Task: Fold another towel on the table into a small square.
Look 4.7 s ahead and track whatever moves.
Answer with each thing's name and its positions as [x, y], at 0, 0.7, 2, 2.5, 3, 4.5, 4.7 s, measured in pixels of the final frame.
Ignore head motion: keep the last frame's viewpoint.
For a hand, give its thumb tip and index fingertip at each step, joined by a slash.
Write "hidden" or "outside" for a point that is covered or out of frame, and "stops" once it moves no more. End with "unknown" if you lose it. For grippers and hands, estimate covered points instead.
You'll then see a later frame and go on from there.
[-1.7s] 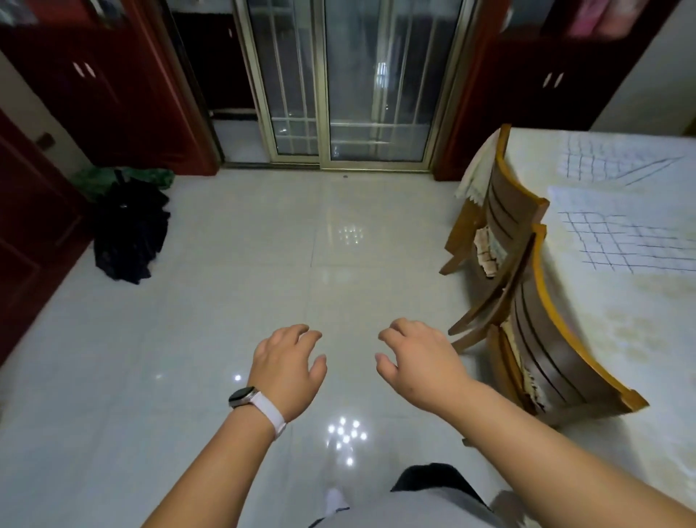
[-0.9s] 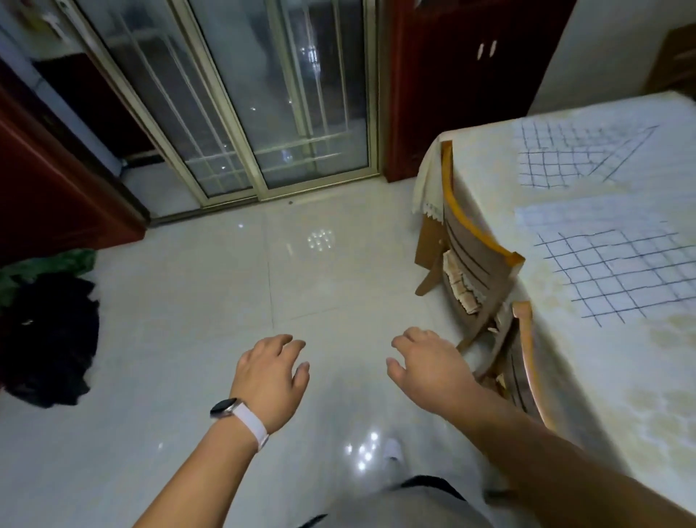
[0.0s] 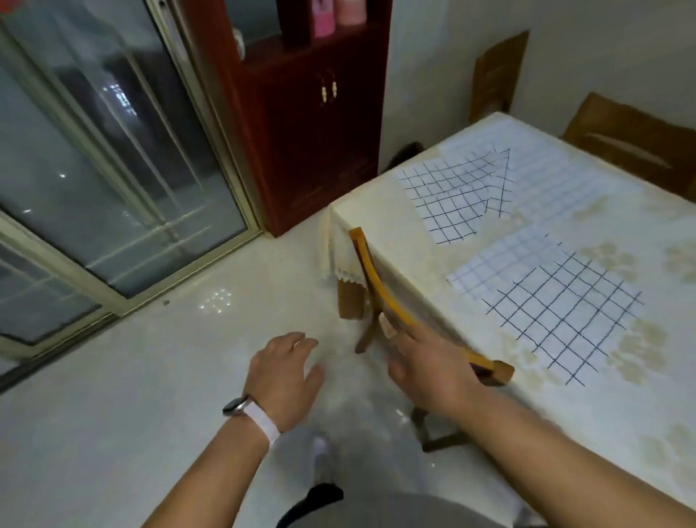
white towel with black grid pattern: [549, 299] [549, 299] [549, 299] [548, 294] [546, 292] [517, 263] [518, 264]
left hand: [319, 363]/[313, 349] [399, 283]/[405, 273] [490, 291]/[490, 287] [479, 293]/[483, 286] [486, 282]/[480, 284] [440, 245]/[447, 246] [443, 243]/[448, 243]
right hand: [393, 361]/[400, 362] [446, 307]/[458, 302] [518, 283]/[524, 287] [521, 272]/[529, 273] [513, 261]/[517, 264] [460, 234]/[471, 224] [471, 237]/[484, 230]

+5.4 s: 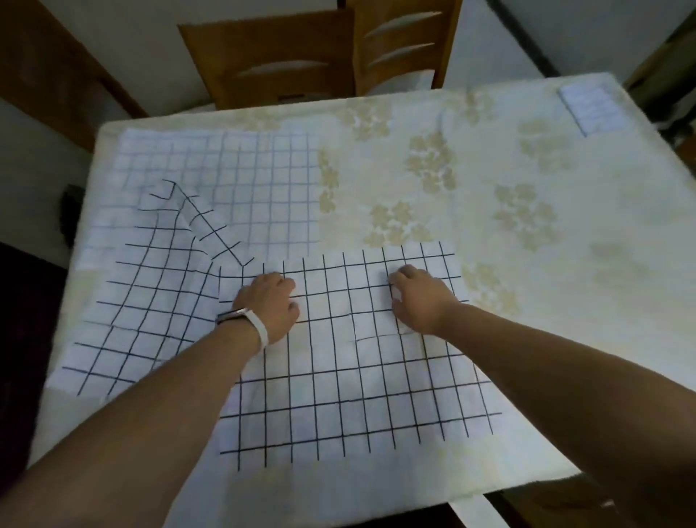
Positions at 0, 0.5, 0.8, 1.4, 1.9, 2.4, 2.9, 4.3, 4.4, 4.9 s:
white towel with black grid pattern: [353, 348] [350, 344] [356, 348] [362, 374] [376, 414] [376, 434] [365, 428] [354, 420] [352, 421] [350, 446]
left hand: [294, 301]/[290, 289] [316, 269]/[313, 246] [316, 268]/[315, 270] [277, 283]/[274, 290] [263, 340]/[257, 349] [255, 475]/[255, 479] [254, 495]/[258, 486] [327, 424]/[314, 368] [329, 424]/[315, 367] [228, 464]/[207, 449]
right hand: [397, 300]/[392, 277] [349, 270]/[347, 249] [345, 269]/[343, 262] [415, 274]/[407, 276] [463, 320]/[471, 321] [468, 453]/[467, 447] [459, 492]/[449, 473] [365, 426]/[361, 371] [364, 427]/[360, 372] [283, 419]/[260, 391]

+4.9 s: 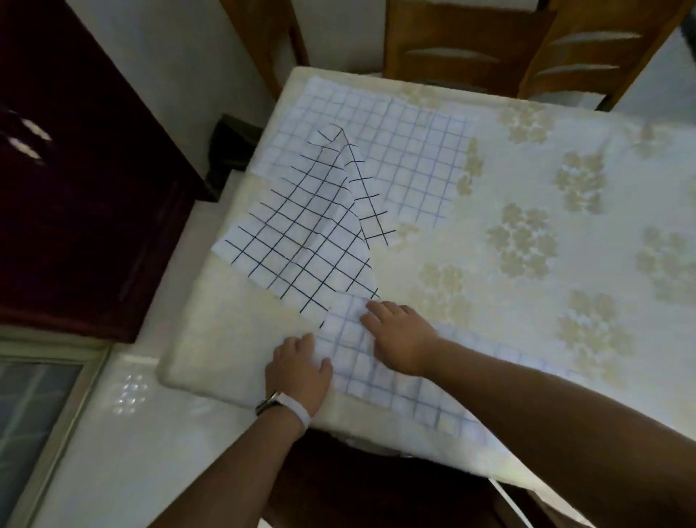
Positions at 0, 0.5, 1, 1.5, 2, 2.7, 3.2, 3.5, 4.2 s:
white towel with black grid pattern: [435, 386] [431, 395] [432, 396] [466, 408] [531, 411] [524, 398] [518, 405] [537, 418] [517, 411]
left hand: [328, 358]/[312, 342] [326, 362]/[322, 360] [340, 356]/[337, 354] [383, 360]/[377, 363] [512, 418]/[508, 418] [570, 470]/[559, 465] [563, 488]/[546, 472] [543, 430]/[532, 397] [504, 419]/[498, 360]
right hand: [380, 344]/[366, 316] [348, 329]/[321, 312] [353, 320]/[347, 319] [426, 322]/[417, 322] [548, 366]/[541, 369] [593, 424]/[584, 415] [591, 444]/[577, 419] [565, 428]/[561, 395] [528, 408]/[528, 367]

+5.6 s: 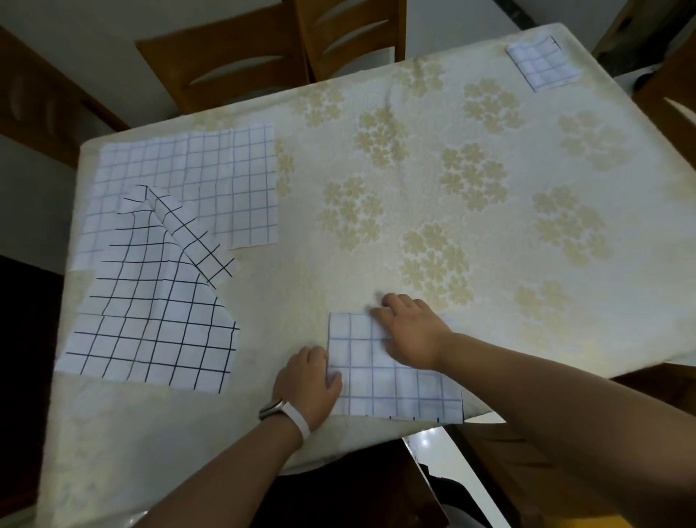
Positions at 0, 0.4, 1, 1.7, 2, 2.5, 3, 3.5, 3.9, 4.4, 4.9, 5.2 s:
white towel with black grid pattern: [391, 368] [394, 374] [352, 365] [346, 352] [345, 350] [344, 353] [346, 353] [345, 356] [345, 344] [364, 352] [365, 375] [346, 400]
left hand: [339, 370]/[328, 363] [336, 383]/[327, 396] [287, 334]/[287, 342] [309, 378]/[308, 382] [314, 399]/[314, 399] [314, 404]/[312, 400] [299, 363]/[289, 355] [311, 358]/[314, 365] [309, 344]/[310, 353] [333, 352]/[320, 345] [324, 380]/[327, 370] [301, 401]/[307, 389]
right hand: [388, 339]/[374, 307] [350, 359]/[327, 352] [349, 300]/[340, 300] [402, 352]/[387, 346] [400, 370]/[385, 364] [395, 375]/[386, 367] [379, 338]/[385, 316] [373, 341]/[375, 344] [377, 329]/[369, 325] [395, 334]/[397, 321] [409, 357]/[399, 344] [397, 390]/[397, 395]

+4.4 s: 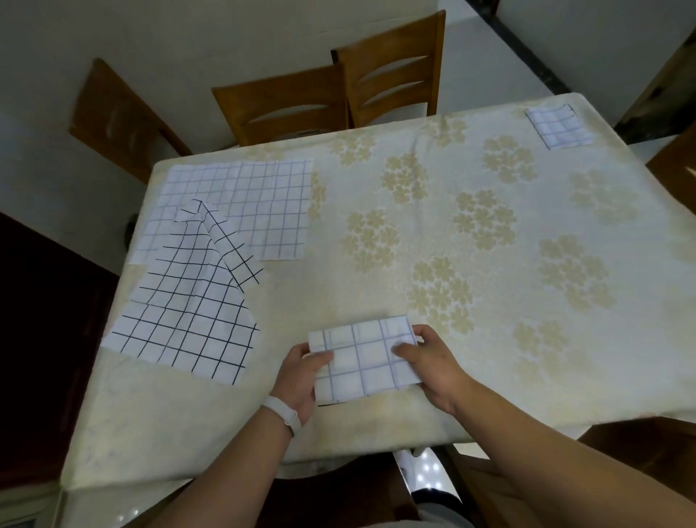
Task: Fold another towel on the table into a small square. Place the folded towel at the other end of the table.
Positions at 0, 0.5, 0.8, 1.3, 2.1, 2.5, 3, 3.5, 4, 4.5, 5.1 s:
white towel with black grid pattern: [364, 359] [362, 378] [342, 395] [340, 450] outside outside outside outside outside outside outside
left hand: [337, 355]/[327, 350] [326, 376]/[330, 369] [304, 391]/[310, 382] [300, 425]/[308, 418] outside outside outside outside outside outside outside
right hand: [394, 347]/[398, 336] [403, 367]/[396, 355] [387, 392]/[387, 395] [380, 474]/[383, 461] outside outside outside outside outside outside outside

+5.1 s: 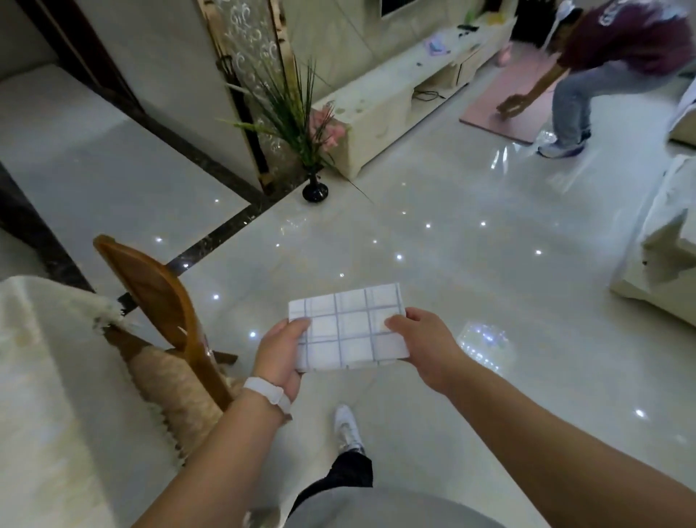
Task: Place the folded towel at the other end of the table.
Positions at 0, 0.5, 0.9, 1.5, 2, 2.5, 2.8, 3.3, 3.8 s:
white towel with black grid pattern: [347, 328] [285, 213] [227, 196] [186, 152] [125, 151] [37, 160] outside outside outside
left hand: [310, 322]/[316, 317] [248, 208]/[251, 205] [192, 201]/[196, 201] [155, 154]/[157, 160] [90, 159]/[94, 157] outside/[3, 175] outside outside outside
right hand: [388, 324]/[382, 326] [317, 209]/[311, 211] [257, 183]/[251, 185] [206, 137]/[201, 139] [147, 140]/[143, 141] [57, 144]/[51, 146] [12, 163]/[6, 164] outside outside

